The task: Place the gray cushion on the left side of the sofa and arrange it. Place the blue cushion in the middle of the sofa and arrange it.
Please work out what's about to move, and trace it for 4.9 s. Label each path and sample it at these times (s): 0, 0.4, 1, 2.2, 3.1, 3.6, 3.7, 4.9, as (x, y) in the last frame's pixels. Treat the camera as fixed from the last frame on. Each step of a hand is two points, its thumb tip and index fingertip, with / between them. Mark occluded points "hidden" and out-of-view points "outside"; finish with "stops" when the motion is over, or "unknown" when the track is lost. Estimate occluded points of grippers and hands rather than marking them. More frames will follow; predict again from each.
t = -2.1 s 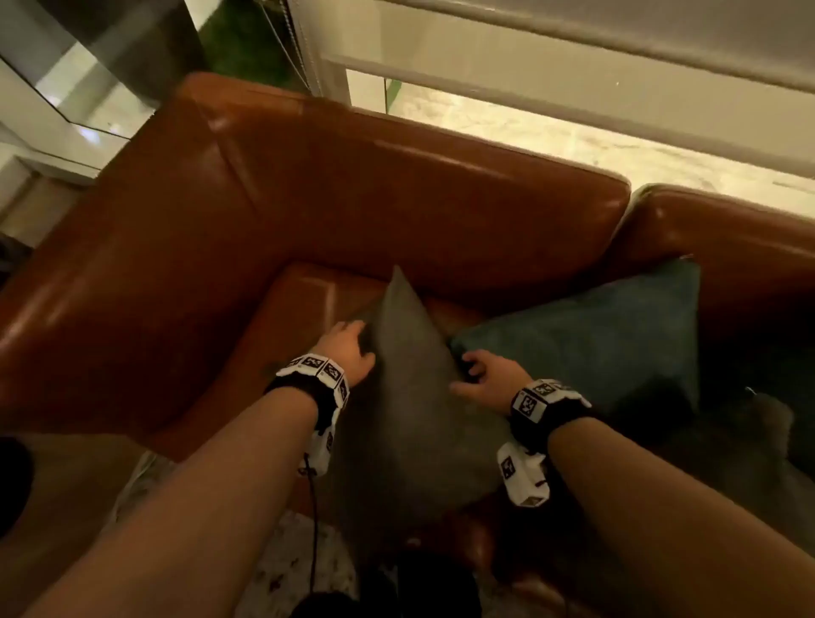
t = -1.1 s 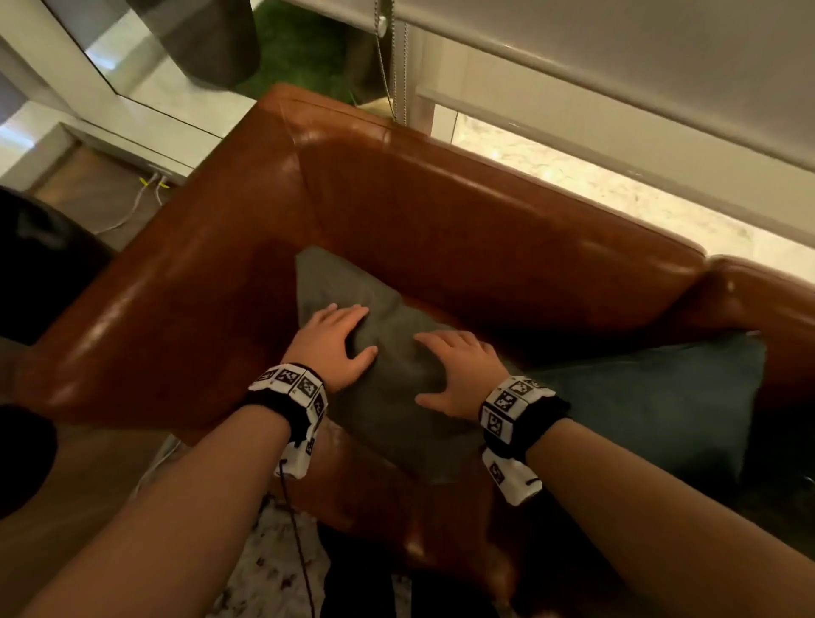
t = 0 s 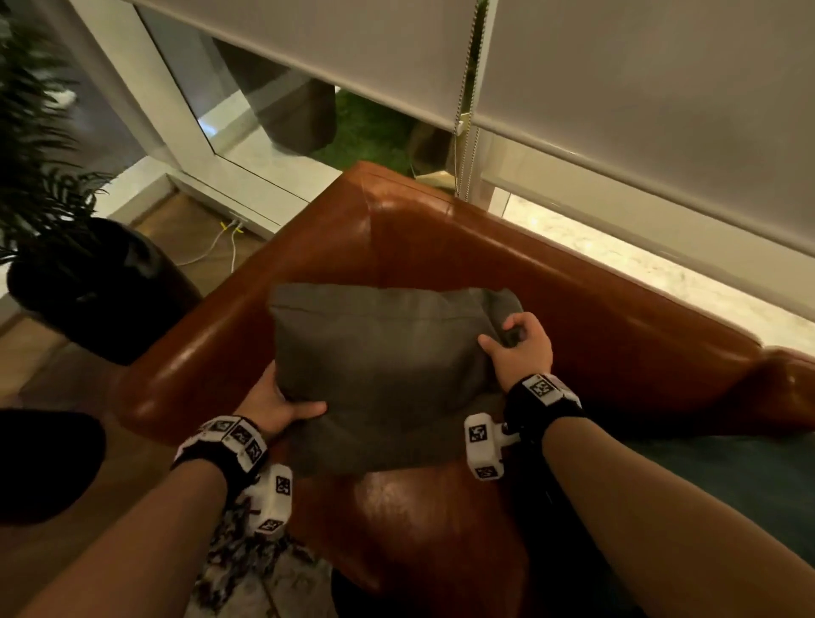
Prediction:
gray cushion: (388, 372) (368, 382) (255, 409) (541, 409) (541, 409) (541, 409) (541, 409) hidden
blue cushion: (726, 491) (726, 491) hidden (682, 511) (584, 403) (560, 391) (575, 389) outside
left hand: (337, 406)/(303, 357) (334, 328)/(317, 304) (193, 415)/(190, 426) (549, 437)/(535, 410) (511, 299)/(490, 296) (518, 295)/(511, 269) (572, 321)/(576, 291) outside
right hand: (482, 336)/(504, 329) (358, 423)/(314, 413) (415, 323)/(433, 321) (771, 480)/(794, 471) (722, 427)/(710, 453) (718, 430)/(686, 447) (739, 463)/(712, 469) outside

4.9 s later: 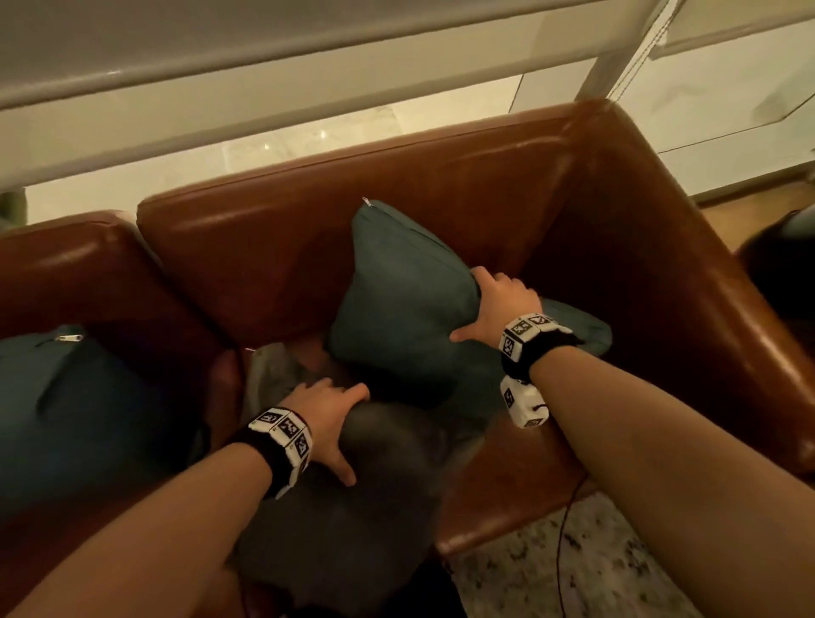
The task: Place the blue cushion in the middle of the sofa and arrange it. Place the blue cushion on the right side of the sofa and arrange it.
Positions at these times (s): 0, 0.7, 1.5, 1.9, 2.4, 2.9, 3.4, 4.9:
blue cushion: (433, 319) (564, 355) (569, 361) (568, 355) (557, 358) (588, 383) (668, 382) (622, 388)
gray cushion: (350, 484) (354, 413) (318, 339) (319, 341) (334, 340) (417, 361) stops
left hand: (355, 485)/(367, 404) (307, 364)/(244, 362) (343, 356)/(361, 261) (341, 346)/(350, 272) (352, 353)/(347, 257) (490, 328)/(511, 273) (572, 250)/(553, 258) (541, 247)/(528, 248)
right hand: (449, 338)/(473, 274) (572, 369)/(629, 316) (594, 363)/(645, 315) (591, 371)/(646, 314) (584, 378)/(648, 317) (658, 440)/(722, 427) (776, 471)/(752, 485) (736, 501)/(714, 485)

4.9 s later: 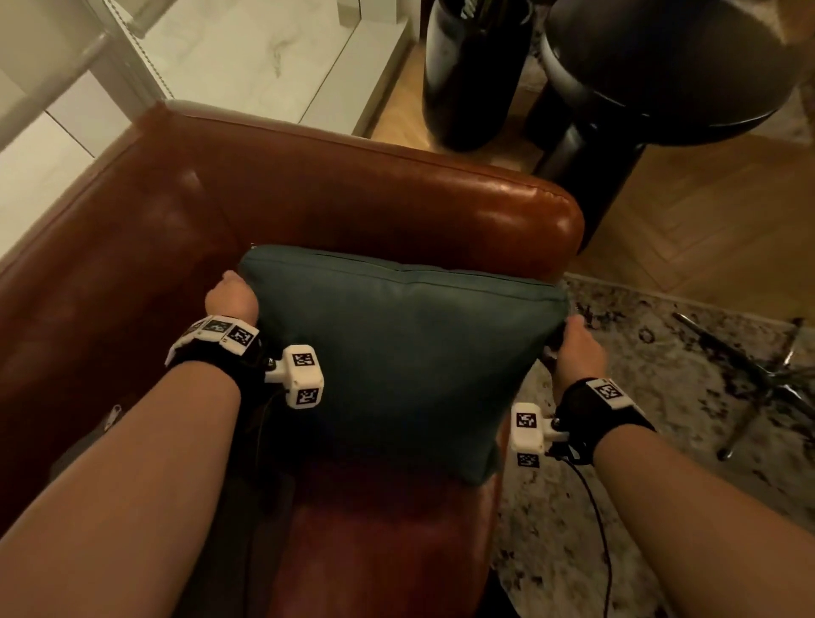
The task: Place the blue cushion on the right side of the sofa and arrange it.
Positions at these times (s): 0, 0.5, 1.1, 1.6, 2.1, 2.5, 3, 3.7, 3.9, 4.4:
blue cushion: (397, 357) (397, 357) (399, 365) (414, 360) (412, 359) (401, 362) (409, 348) (413, 370) (413, 368) (417, 359)
left hand: (232, 288)/(232, 296) (244, 282)/(245, 286) (263, 317)/(267, 302) (266, 279)/(275, 272) (279, 262)/(280, 279) (233, 271)/(236, 275) (413, 297)/(415, 267) (382, 364)/(374, 313) (395, 381)/(385, 327) (404, 385)/(400, 334)
right hand: (569, 317)/(550, 317) (542, 337)/(544, 332) (532, 337)/(533, 332) (566, 332)/(560, 322) (549, 320)/(541, 314) (570, 324)/(564, 324) (423, 297)/(428, 266) (463, 376)/(479, 326) (444, 382)/(459, 329) (446, 396)/(463, 346)

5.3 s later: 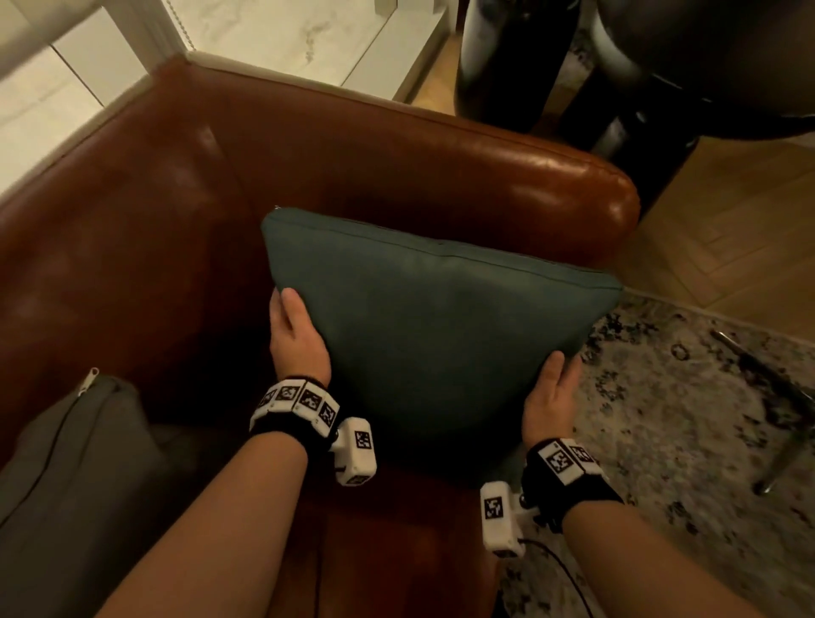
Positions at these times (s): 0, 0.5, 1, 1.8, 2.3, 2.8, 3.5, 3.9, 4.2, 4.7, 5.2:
blue cushion: (430, 331) (429, 341) (437, 339) (429, 343) (424, 346) (421, 348) (415, 340) (421, 337) (419, 340) (414, 341) (426, 342)
left hand: (280, 288)/(282, 284) (426, 323)/(431, 271) (445, 297)/(446, 252) (404, 344)/(399, 286) (404, 383)/(400, 337) (387, 382)/(359, 339) (329, 358)/(302, 328) (288, 308)/(281, 294) (317, 274)/(291, 235) (273, 221)/(257, 235) (297, 200)/(280, 188)
right hand: (560, 350)/(571, 339) (437, 346)/(445, 293) (476, 305)/(484, 261) (471, 356)/(489, 303) (455, 451)/(470, 409) (477, 453)/(453, 422) (425, 342)/(424, 282) (400, 320)/(408, 261) (445, 282)/(457, 240) (569, 283)/(574, 267) (609, 265)/(620, 258)

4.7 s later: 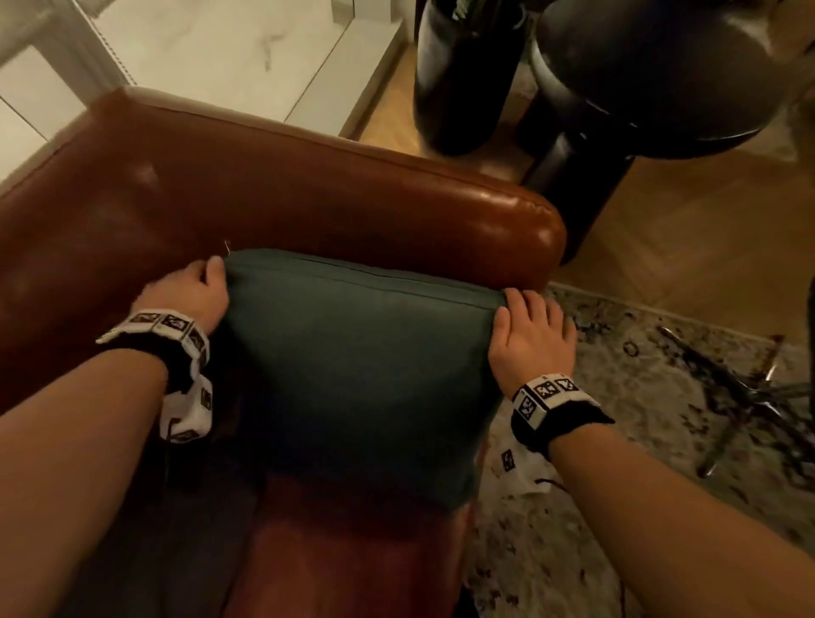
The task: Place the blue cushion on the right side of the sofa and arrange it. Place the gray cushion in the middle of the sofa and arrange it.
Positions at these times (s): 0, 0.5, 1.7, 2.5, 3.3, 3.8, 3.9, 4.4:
blue cushion: (363, 370) (373, 373) (73, 591) stops
gray cushion: (153, 535) (153, 535) outside outside outside outside outside outside
left hand: (219, 260)/(205, 271) (240, 240)/(225, 227) outside outside outside outside outside outside
right hand: (504, 309)/(511, 292) (537, 293)/(549, 284) outside/(11, 480) outside/(11, 439) (78, 505)/(82, 486) (62, 498)/(83, 478) (36, 488)/(62, 462) (49, 472)/(90, 423)

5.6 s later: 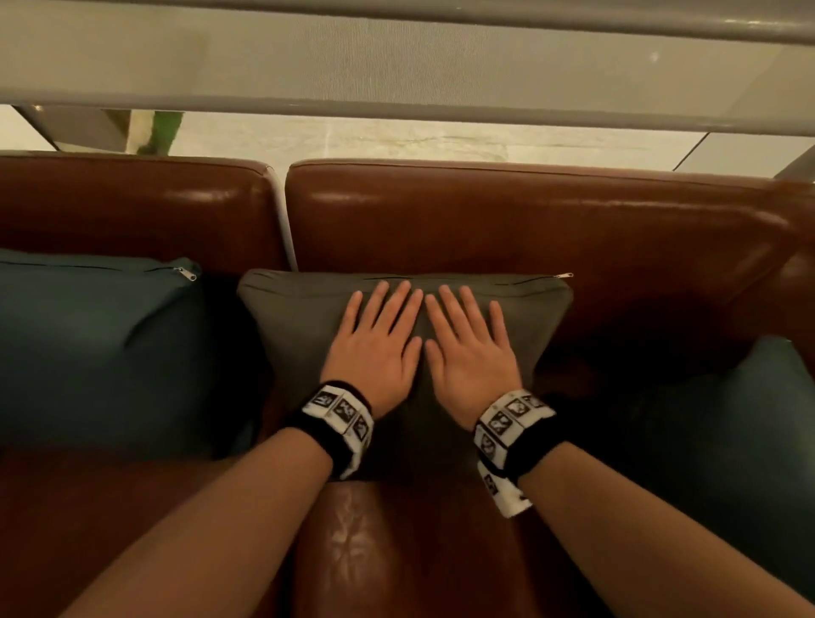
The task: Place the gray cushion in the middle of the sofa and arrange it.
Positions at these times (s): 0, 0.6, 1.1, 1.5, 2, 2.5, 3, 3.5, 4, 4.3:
gray cushion: (410, 372) (406, 375) (399, 372) (393, 378) (399, 362) (403, 370) (416, 367) (422, 365) (430, 357) (431, 359)
left hand: (410, 339)/(409, 295) (375, 326)/(379, 288) (376, 386)/(379, 341) (405, 435)/(406, 396) (382, 466)/(389, 431) (244, 333)/(247, 322) (251, 283)/(265, 289) (247, 254)/(259, 293) (269, 258)/(254, 280) (266, 252)/(248, 281)
right hand: (433, 338)/(437, 298) (439, 333)/(439, 294) (426, 397)/(427, 356) (396, 437)/(401, 401) (413, 469)/(411, 441) (556, 310)/(554, 296) (592, 301)/(593, 299) (593, 273)/(592, 282) (600, 263)/(598, 273) (597, 269)/(596, 278)

